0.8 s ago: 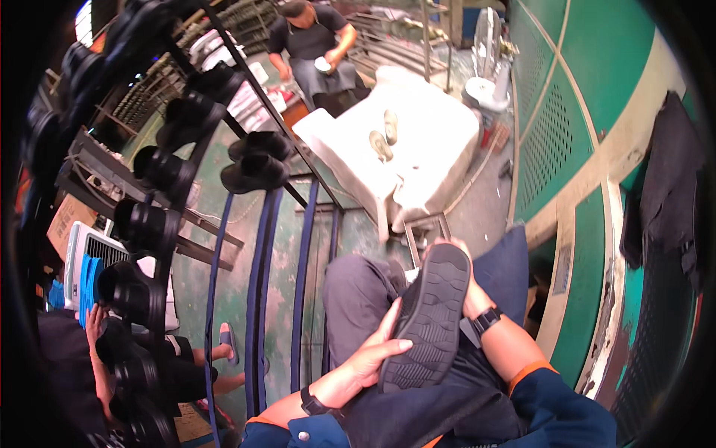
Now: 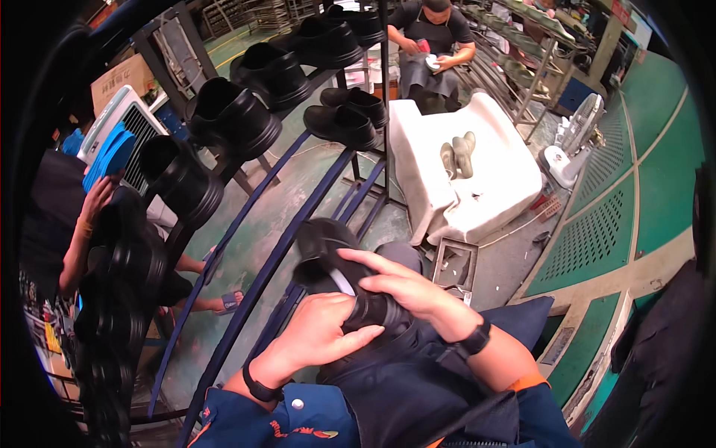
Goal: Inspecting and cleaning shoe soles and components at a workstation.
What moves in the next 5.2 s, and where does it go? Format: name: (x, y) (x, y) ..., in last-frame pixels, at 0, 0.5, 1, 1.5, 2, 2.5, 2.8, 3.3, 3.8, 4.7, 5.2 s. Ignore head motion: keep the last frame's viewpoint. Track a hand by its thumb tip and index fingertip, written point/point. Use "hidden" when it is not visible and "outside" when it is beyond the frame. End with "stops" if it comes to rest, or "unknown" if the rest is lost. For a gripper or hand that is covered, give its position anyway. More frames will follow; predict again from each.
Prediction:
black shoe with treaded sole: (345, 274) (320, 277) (298, 278) (298, 278) (298, 278) (298, 278) hidden hidden hidden hidden hidden
black shoe with treaded sole: hidden hidden hidden hidden hidden hidden (646, 383) (627, 417) (609, 397) (437, 324) (430, 320)
left hand: (375, 333)/(361, 312) (271, 252)/(269, 239) (410, 281)/(417, 256) (421, 283)/(427, 261) (424, 281)/(431, 260) (426, 272)/(428, 260) (432, 265)/(428, 252) (461, 290)/(466, 279) (550, 374)/(576, 338) (459, 283)/(458, 286) (454, 267)/(460, 281)
right hand: (372, 275)/(349, 253) (522, 250)/(507, 243) unknown

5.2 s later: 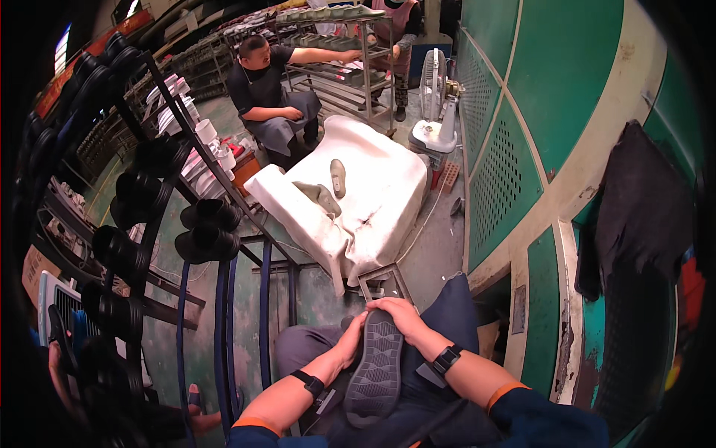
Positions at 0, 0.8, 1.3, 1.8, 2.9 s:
black shoe with treaded sole: (375, 367) (377, 379) (376, 378) (382, 332) (376, 360)
left hand: (365, 312)/(384, 316) (373, 318)/(385, 318) (372, 319)/(390, 317) (334, 337)/(376, 326) (325, 365)/(369, 353)
right hand: (384, 304)/(372, 306) (379, 327)/(370, 327) (381, 331)/(371, 331) (420, 265)/(392, 273) (411, 286)/(393, 278)

